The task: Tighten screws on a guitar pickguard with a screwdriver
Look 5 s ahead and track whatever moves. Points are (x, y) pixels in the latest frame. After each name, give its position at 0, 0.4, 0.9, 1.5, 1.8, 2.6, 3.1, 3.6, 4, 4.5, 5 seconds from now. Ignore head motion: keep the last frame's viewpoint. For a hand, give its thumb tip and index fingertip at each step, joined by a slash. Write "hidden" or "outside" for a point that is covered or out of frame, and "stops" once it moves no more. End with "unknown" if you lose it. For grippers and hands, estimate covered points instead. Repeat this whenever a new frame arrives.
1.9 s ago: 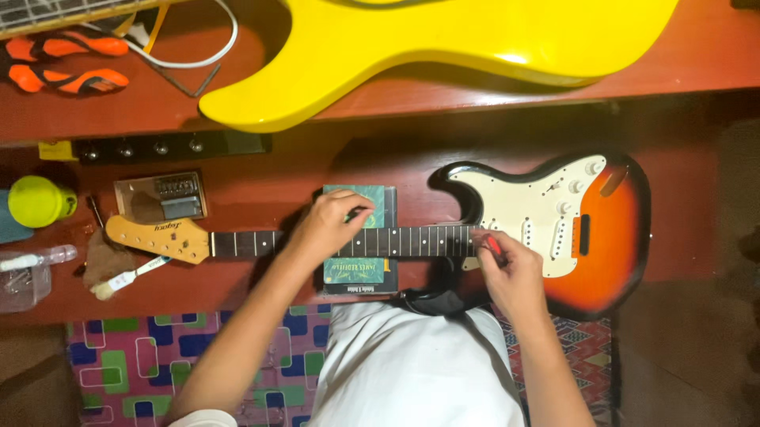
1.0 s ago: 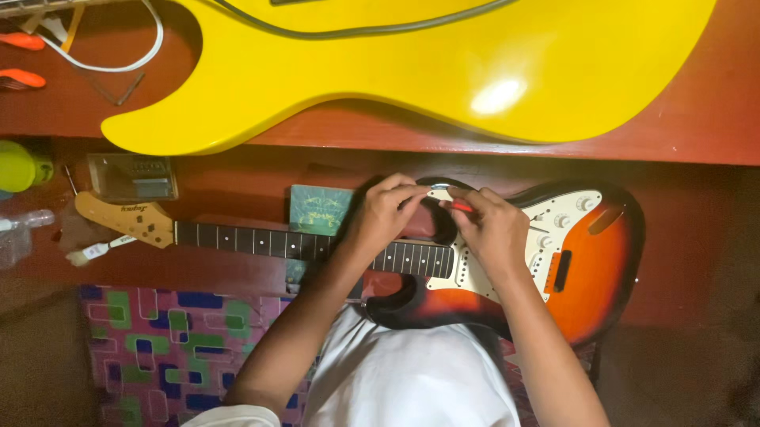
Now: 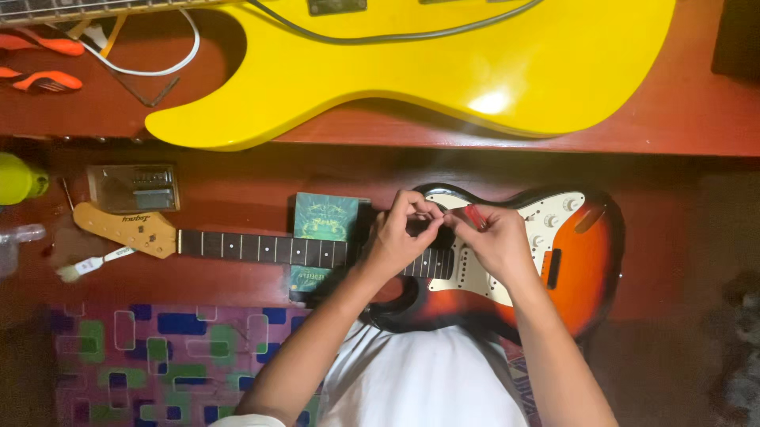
red-handled screwdriver: (474, 217) (467, 203) (459, 202) (454, 194) (443, 191) (496, 222) (490, 220) (489, 221) stops
small metal screw: (445, 215) (438, 205) (433, 201) (429, 196) (429, 194) (431, 196) (432, 200) (433, 199) (433, 200) (432, 200) hidden
left hand: (441, 222)/(424, 210) (432, 207)/(424, 201) (429, 208)/(435, 203) (423, 200)/(425, 196) (422, 202)/(427, 197) (426, 203)/(431, 199) (427, 203)/(431, 200) (427, 203)/(431, 200) (427, 203)/(432, 201) (426, 203)/(431, 201) (486, 253)/(490, 233)
right hand: (448, 222)/(461, 236) (446, 213)/(450, 219) (437, 208)/(438, 214) (438, 201)/(451, 208) (431, 201)/(446, 203) (496, 214)/(482, 216) (495, 212)/(478, 217) (494, 217)/(479, 220) (492, 217)/(476, 222) (492, 215)/(478, 220) (470, 217)/(470, 218)

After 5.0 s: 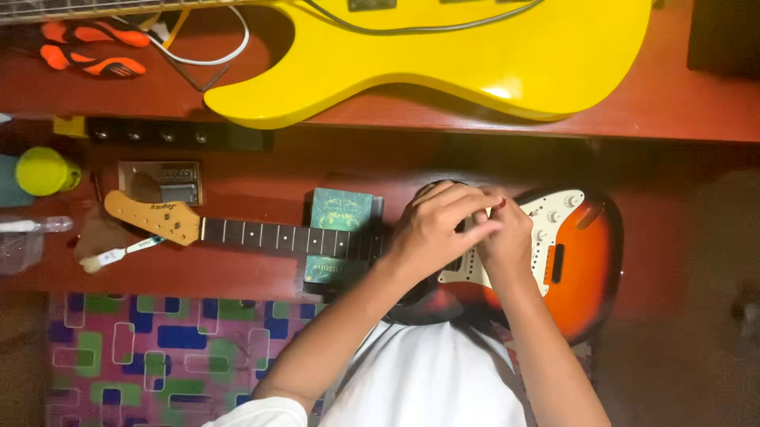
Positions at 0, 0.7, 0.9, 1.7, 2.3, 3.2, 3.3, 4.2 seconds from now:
red-handled screwdriver: (495, 205) (489, 187) (490, 185) (482, 175) (487, 187) (469, 198) (470, 196) hidden
left hand: (498, 223)/(501, 202) (488, 194)/(499, 180) (489, 193)/(498, 178) (487, 185)/(491, 168) (494, 202)/(498, 165) (477, 209)/(484, 192) (478, 201)/(476, 189) (475, 202)/(479, 188)
right hand: (479, 204)/(479, 205) (473, 189)/(485, 197) (478, 187)/(481, 193) (469, 180)/(479, 175) (471, 193)/(472, 183) (480, 204)/(497, 202) (480, 197)/(503, 198) (479, 196)/(491, 184)

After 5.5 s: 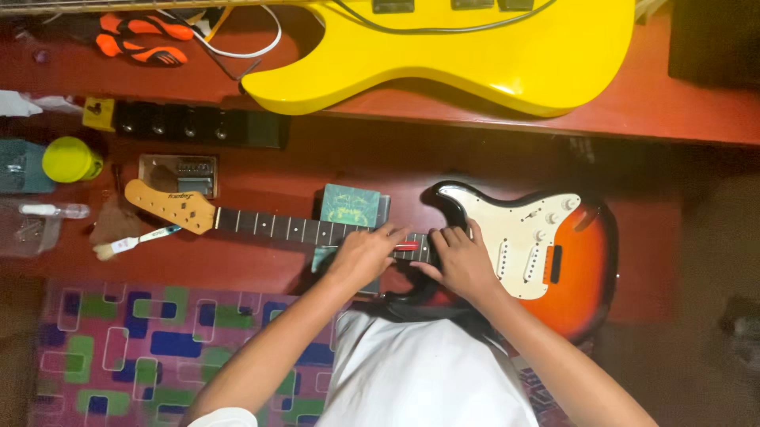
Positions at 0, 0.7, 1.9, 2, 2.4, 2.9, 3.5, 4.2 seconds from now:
red-handled screwdriver: (405, 247) (401, 253) (398, 267) (399, 262) (406, 265) (468, 263) (471, 262) (463, 258)
sunburst electric guitar: (484, 251) (484, 251) (484, 251) (484, 251) (473, 258) (467, 258) (473, 261) (476, 262)
left hand: (389, 261)/(408, 232) (386, 271)/(403, 241) (386, 283)/(401, 256) (385, 276)/(403, 245) (391, 280)/(409, 259) (470, 282)/(470, 255) (474, 287)/(474, 253) (456, 280)/(466, 254)
right hand: (418, 265)/(433, 234) (412, 273)/(428, 242) (462, 308)/(504, 268) (556, 320)/(604, 323) (584, 330)/(589, 333) (583, 325)/(587, 329) (573, 325)/(621, 317) (496, 283)/(521, 273)

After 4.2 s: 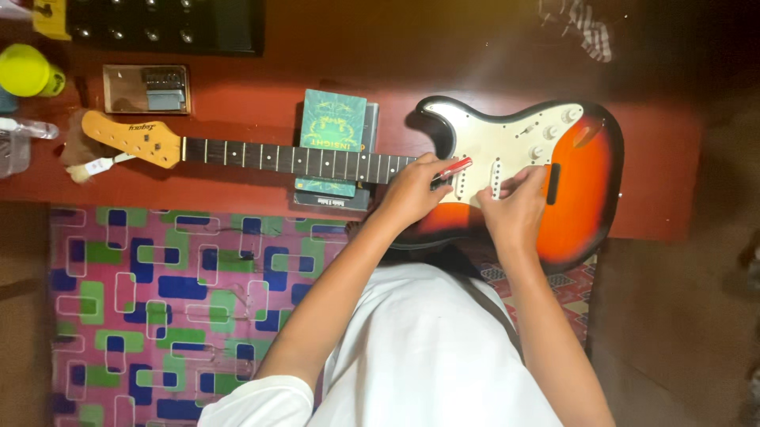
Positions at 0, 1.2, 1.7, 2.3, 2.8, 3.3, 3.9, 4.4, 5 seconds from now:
red-handled screwdriver: (455, 167) (405, 172) (459, 177) (463, 168) (465, 165) (463, 164) (462, 169) (466, 176) (469, 170)
left hand: (448, 192)/(458, 162) (389, 185)/(402, 184) (447, 193)/(454, 172) (466, 192)/(469, 155) (471, 193)/(470, 156) (472, 190)/(472, 150) (468, 200)/(468, 160) (466, 201)/(474, 158) (475, 194)/(477, 155)
right hand: (491, 194)/(518, 180) (444, 208)/(453, 185) (502, 197)/(529, 179) (501, 196)/(501, 177) (506, 192)/(502, 176) (497, 196)/(502, 171) (531, 205)/(547, 179) (533, 208)/(548, 181) (524, 198)/(544, 166)

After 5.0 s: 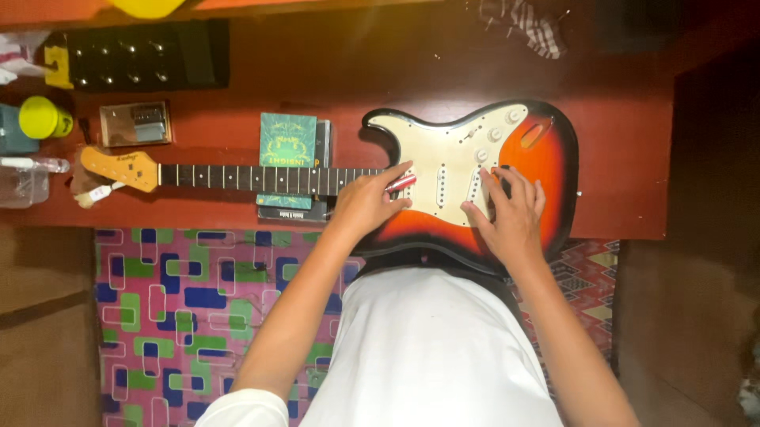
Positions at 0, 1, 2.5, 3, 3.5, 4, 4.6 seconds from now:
red-handled screwdriver: (401, 183) (359, 233) (398, 198) (398, 198) (387, 206) (188, 230) (91, 255)
sunburst electric guitar: (418, 185) (413, 187) (416, 185) (414, 184) (104, 171) stops
left hand: (408, 206)/(410, 167) (370, 258)/(361, 222) (393, 210)/(402, 186) (409, 221)/(395, 181) (392, 218)/(386, 186) (184, 239)/(192, 222) (87, 262)/(96, 253)
right hand: (464, 207)/(481, 174) (551, 235)/(564, 231) (549, 226)/(564, 221) (545, 221)/(565, 214) (547, 226)/(579, 223) (219, 236)/(242, 211) (74, 251)/(97, 250)

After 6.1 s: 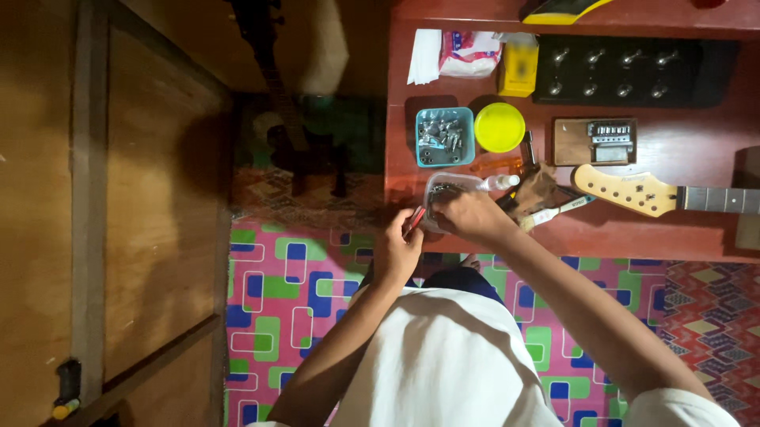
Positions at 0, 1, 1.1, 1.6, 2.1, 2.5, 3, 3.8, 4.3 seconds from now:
red-handled screwdriver: (414, 219) (417, 218) (417, 217) (409, 225) (643, 281) outside outside outside outside
left hand: (418, 230)/(418, 214) (421, 231)/(419, 221) (424, 230)/(419, 220) (424, 224)/(413, 223) (656, 285)/(651, 278) outside outside outside outside
right hand: (431, 219)/(446, 219) (438, 219)/(452, 226) (445, 214)/(456, 222) (481, 243)/(493, 234) outside outside outside outside outside

